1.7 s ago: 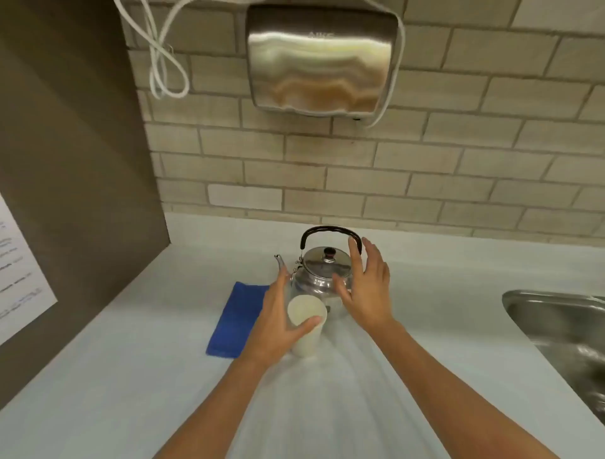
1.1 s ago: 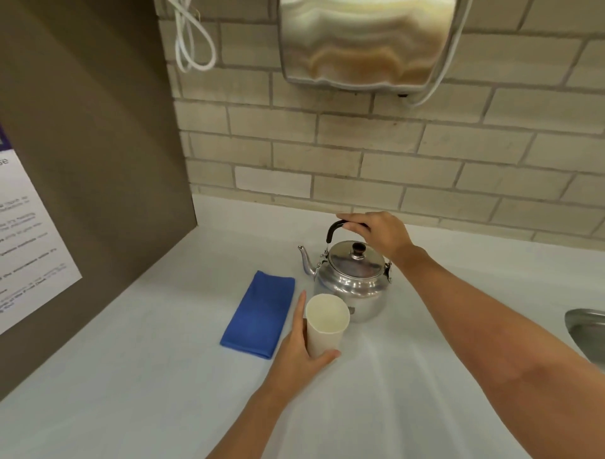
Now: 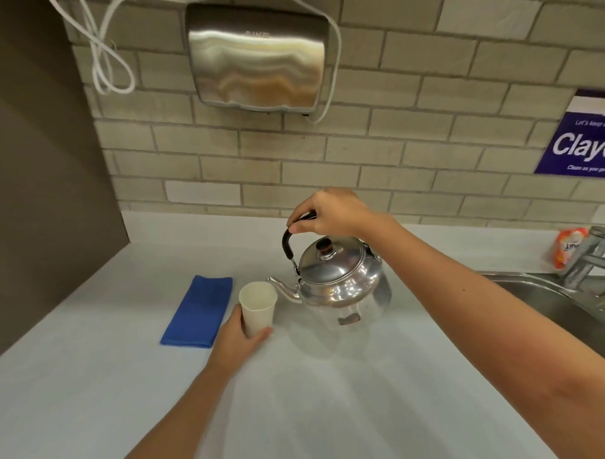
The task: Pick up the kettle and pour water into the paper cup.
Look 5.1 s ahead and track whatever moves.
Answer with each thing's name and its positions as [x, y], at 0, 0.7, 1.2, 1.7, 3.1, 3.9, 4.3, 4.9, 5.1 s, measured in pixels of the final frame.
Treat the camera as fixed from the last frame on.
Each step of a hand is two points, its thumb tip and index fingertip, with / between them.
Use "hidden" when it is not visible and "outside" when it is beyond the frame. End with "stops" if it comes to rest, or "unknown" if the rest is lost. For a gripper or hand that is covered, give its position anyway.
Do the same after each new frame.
right hand: [288, 226]/[288, 223] [273, 232]/[272, 227] [272, 232]/[271, 227] [272, 233]/[272, 229] [267, 233]/[267, 228] [268, 233]/[269, 228] [267, 232]/[267, 227] [279, 228]/[278, 224] [300, 211]/[297, 209]

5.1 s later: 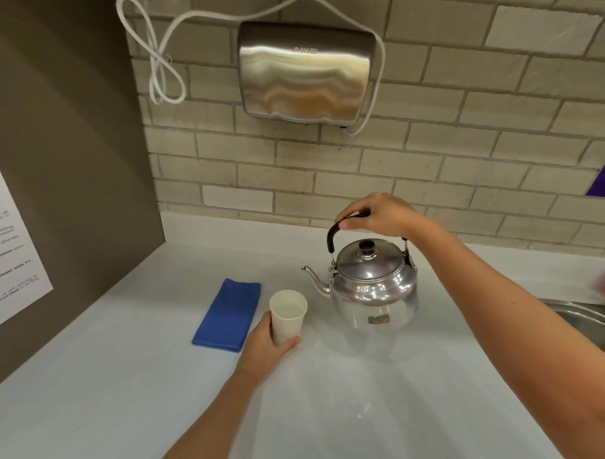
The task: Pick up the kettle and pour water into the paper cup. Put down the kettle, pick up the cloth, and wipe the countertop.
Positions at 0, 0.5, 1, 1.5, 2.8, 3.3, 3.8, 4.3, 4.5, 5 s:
silver kettle with black handle: [373, 287] [322, 273] [317, 278] stops
folded blue cloth: [228, 314] [228, 314] [228, 314] [235, 316] [281, 432] [258, 443] [348, 403] [395, 362] [394, 378] [360, 426]
left hand: [302, 338]/[283, 312] [301, 338]/[283, 316] [302, 340]/[286, 311] [246, 297]/[246, 283] [299, 406]/[278, 373] [283, 415]/[264, 384] [370, 383]/[357, 352] [415, 347]/[407, 324] [414, 358]/[404, 333] [382, 403]/[374, 372]
right hand: [337, 223]/[333, 220] [307, 220]/[306, 219] [305, 228]/[304, 224] [337, 334]/[335, 316] [383, 376]/[377, 356] [424, 377]/[415, 355] [431, 350]/[423, 328] [438, 340]/[435, 318] [436, 342]/[431, 320] [413, 361]/[403, 342]

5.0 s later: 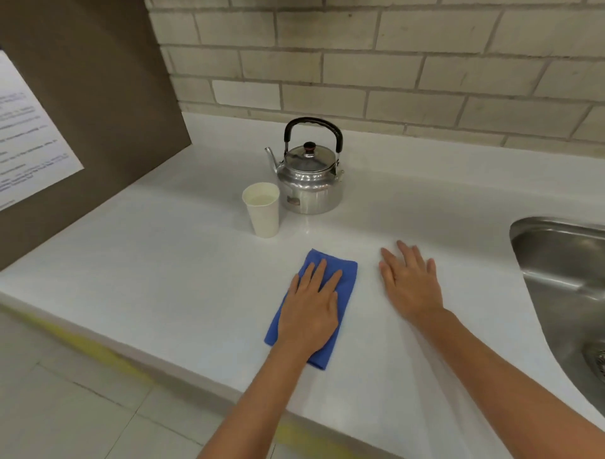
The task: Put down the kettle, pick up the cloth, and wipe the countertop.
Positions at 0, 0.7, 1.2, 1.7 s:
folded blue cloth: [313, 307] [178, 279] [178, 243] [214, 189]
left hand: [333, 291]/[335, 265] [195, 261]/[195, 243] [194, 229]/[198, 211] [226, 178]/[227, 166]
right hand: [384, 264]/[384, 248] [318, 246]/[320, 236] [317, 227]/[324, 220] [319, 224]/[325, 217]

